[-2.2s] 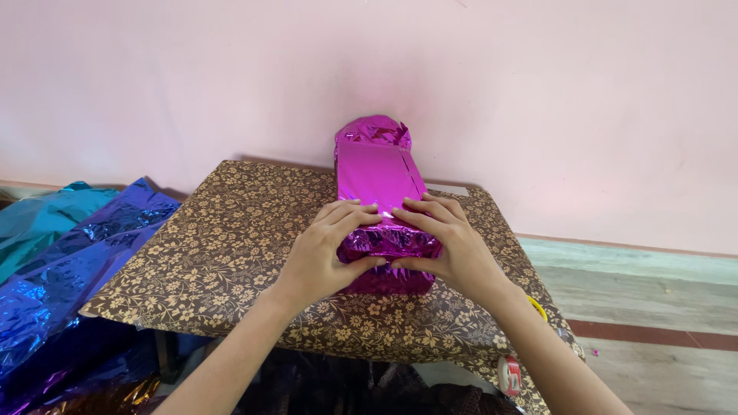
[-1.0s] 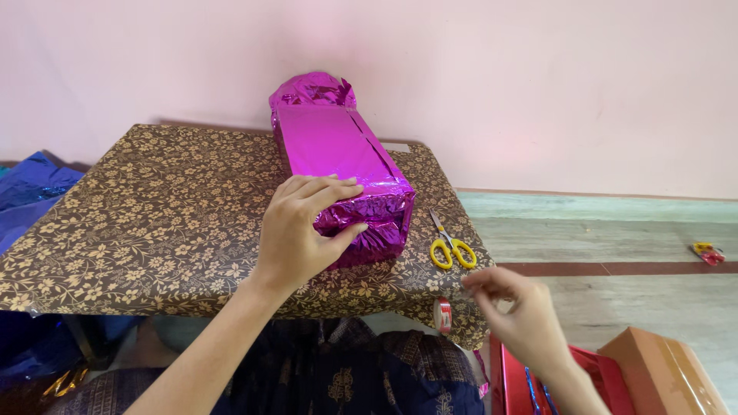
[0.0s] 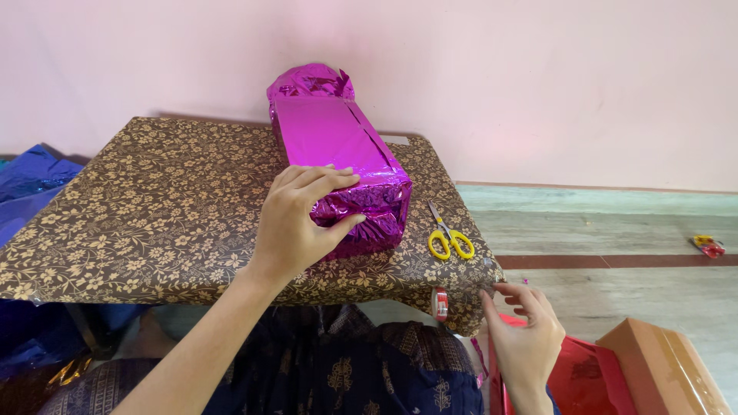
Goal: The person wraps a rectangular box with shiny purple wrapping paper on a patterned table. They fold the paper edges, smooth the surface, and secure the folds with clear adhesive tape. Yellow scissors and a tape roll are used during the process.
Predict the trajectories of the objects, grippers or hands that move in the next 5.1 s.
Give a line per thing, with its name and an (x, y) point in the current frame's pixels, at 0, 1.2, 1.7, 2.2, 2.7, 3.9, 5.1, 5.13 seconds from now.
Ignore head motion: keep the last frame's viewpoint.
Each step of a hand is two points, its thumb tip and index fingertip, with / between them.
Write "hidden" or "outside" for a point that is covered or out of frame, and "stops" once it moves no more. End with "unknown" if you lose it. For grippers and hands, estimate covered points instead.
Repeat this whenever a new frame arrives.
piece of clear tape: hidden hidden (484, 266) (502, 259) (429, 242) (368, 238) hidden hidden
right hand: (487, 294)/(499, 286) (477, 297)/(478, 289) (491, 274)/(488, 268) (515, 264)/(511, 254) (439, 254)/(436, 244) (383, 235)/(377, 241) (393, 225)/(379, 228) (392, 227)/(379, 228)

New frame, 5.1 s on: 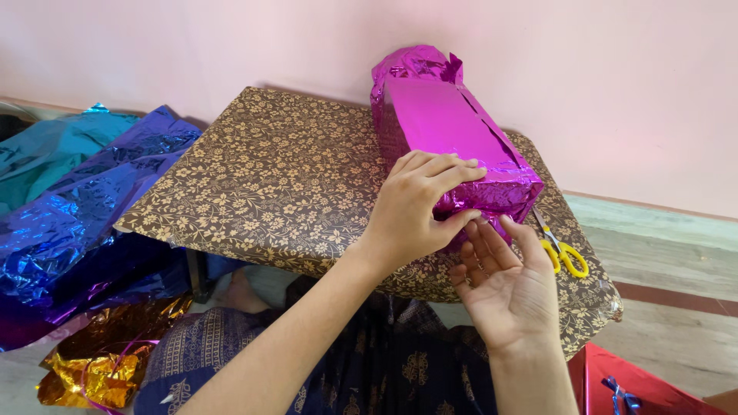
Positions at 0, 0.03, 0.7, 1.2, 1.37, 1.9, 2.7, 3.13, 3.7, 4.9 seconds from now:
small red tape roll: (538, 328) (538, 328) (538, 328) (538, 328) (538, 328) (538, 328) (538, 328) (538, 328) (538, 328) (534, 304)
left hand: (475, 214)/(482, 170) (475, 213)/(482, 170) (472, 215)/(479, 174) (466, 215)/(482, 175) (465, 211)/(480, 174) (472, 215)/(476, 174) (473, 205)/(471, 180) (472, 204)/(473, 183) (469, 209)/(475, 183) (534, 306)/(542, 284)
right hand: (505, 225)/(484, 226) (504, 227)/(484, 226) (483, 230)/(486, 214) (485, 226)/(488, 212) (485, 222)/(489, 209) (481, 220)/(482, 207) (483, 207)/(477, 174) (488, 218)/(479, 174) (491, 214)/(482, 177) (534, 300)/(559, 294)

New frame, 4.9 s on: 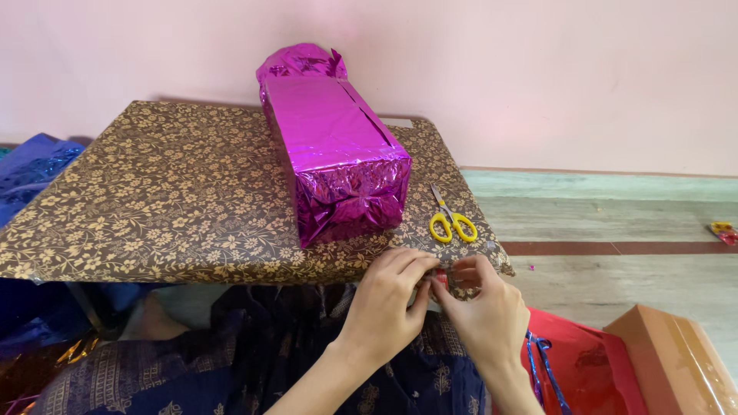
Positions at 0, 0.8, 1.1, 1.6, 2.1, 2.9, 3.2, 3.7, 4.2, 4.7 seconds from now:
small red tape roll: (439, 282) (460, 290) (450, 293) (410, 305) (407, 301) (359, 380) (344, 406) (351, 369) (372, 304) (332, 323)
left hand: (426, 285)/(432, 263) (427, 272)/(435, 263) (444, 270)/(441, 264) (412, 282)/(418, 281) (415, 300)/(418, 278) (372, 379)/(370, 353) (324, 387)/(337, 368) (348, 395)/(358, 354) (358, 338)/(359, 283) (326, 334)/(337, 325)
right hand: (434, 279)/(457, 269) (453, 279)/(467, 268) (442, 283)/(456, 269) (424, 284)/(422, 270) (416, 287)/(421, 252) (429, 286)/(429, 270) (415, 299)/(414, 286) (405, 309)/(403, 297) (384, 326)/(375, 310) (335, 357)/(338, 332)

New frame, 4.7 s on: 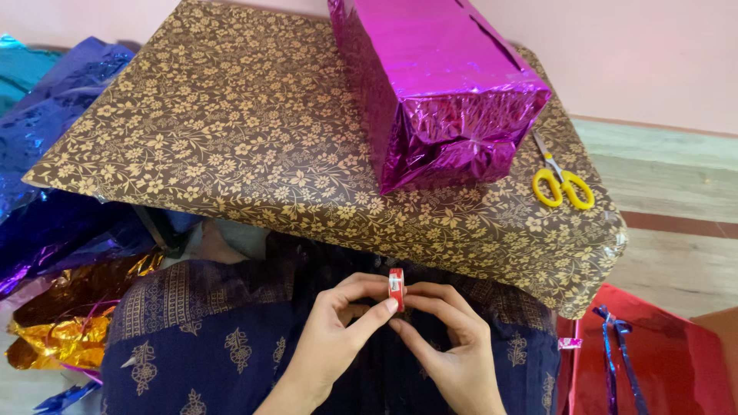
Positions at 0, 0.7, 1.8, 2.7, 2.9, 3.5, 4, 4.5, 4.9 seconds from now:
small red tape roll: (395, 290) (445, 148) (411, 186) (401, 180) (404, 181) (407, 176) (405, 186) stops
left hand: (391, 303)/(402, 293) (416, 186)/(433, 154) (393, 198)/(399, 195) (383, 192)/(400, 179) (389, 194)/(401, 182) (391, 197)/(403, 186) (394, 196)/(401, 189) stops
right hand: (397, 327)/(402, 301) (442, 176)/(466, 118) (422, 200)/(426, 167) (414, 190)/(416, 168) (414, 190)/(414, 163) (416, 193)/(421, 156) (416, 197)/(413, 170) (412, 195)/(407, 173) (416, 189)/(412, 165)

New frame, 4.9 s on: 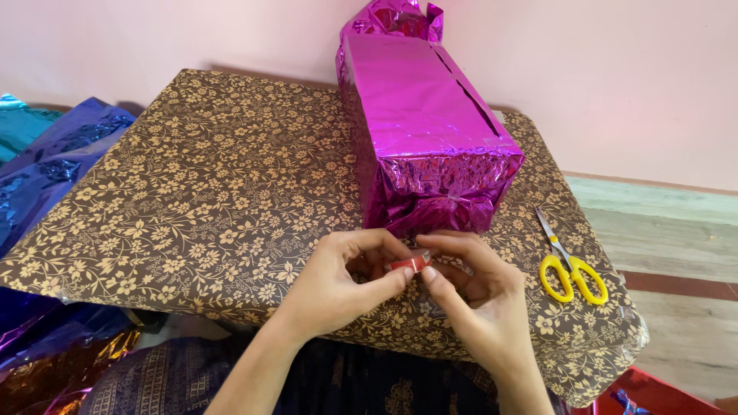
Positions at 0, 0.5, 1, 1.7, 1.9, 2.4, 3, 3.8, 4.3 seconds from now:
left hand: (405, 277)/(410, 269) (407, 277)/(409, 270) (404, 272)/(412, 261) (397, 270)/(404, 263) (403, 277)/(401, 267) (399, 278)/(403, 267) (397, 268)/(404, 265) (414, 290)/(422, 226) (417, 298)/(417, 256)
right hand: (426, 273)/(421, 244) (428, 277)/(419, 256) (434, 275)/(425, 247) (423, 279)/(416, 253) (420, 279)/(413, 257) (418, 281)/(411, 258) (421, 280)/(414, 256) (431, 268)/(430, 244) (436, 266)/(430, 261)

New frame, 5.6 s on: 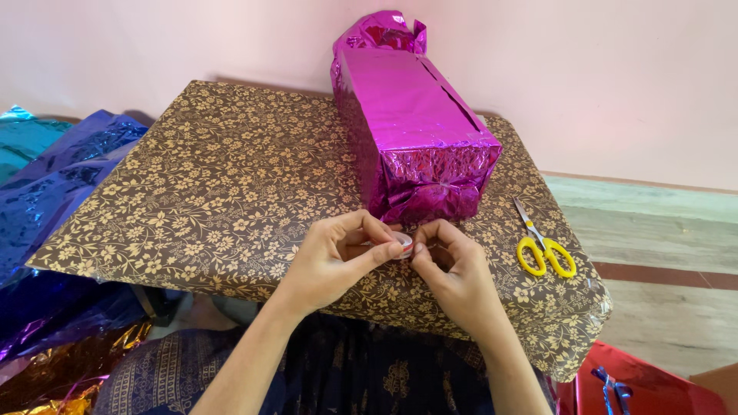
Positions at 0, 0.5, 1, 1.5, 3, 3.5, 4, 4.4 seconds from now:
small red tape roll: (399, 244) (393, 245) (393, 251) (393, 270) (396, 273) (397, 280) stops
yellow-handled scissors: (540, 244) (540, 244) (540, 244) (540, 244) (482, 280) (464, 277) (465, 272) (483, 259)
left hand: (394, 249)/(392, 246) (399, 253)/(381, 253) (396, 256)/(378, 244) (394, 287)/(419, 258) (405, 280)/(414, 225) (407, 289)/(418, 234) (408, 288)/(417, 233) (408, 291)/(412, 217)
right hand: (415, 247)/(415, 247) (417, 246)/(412, 236) (418, 242)/(412, 240) (433, 248)/(428, 238) (486, 290)/(475, 265) (470, 286)/(456, 270) (471, 278)/(458, 265) (487, 267)/(474, 249)

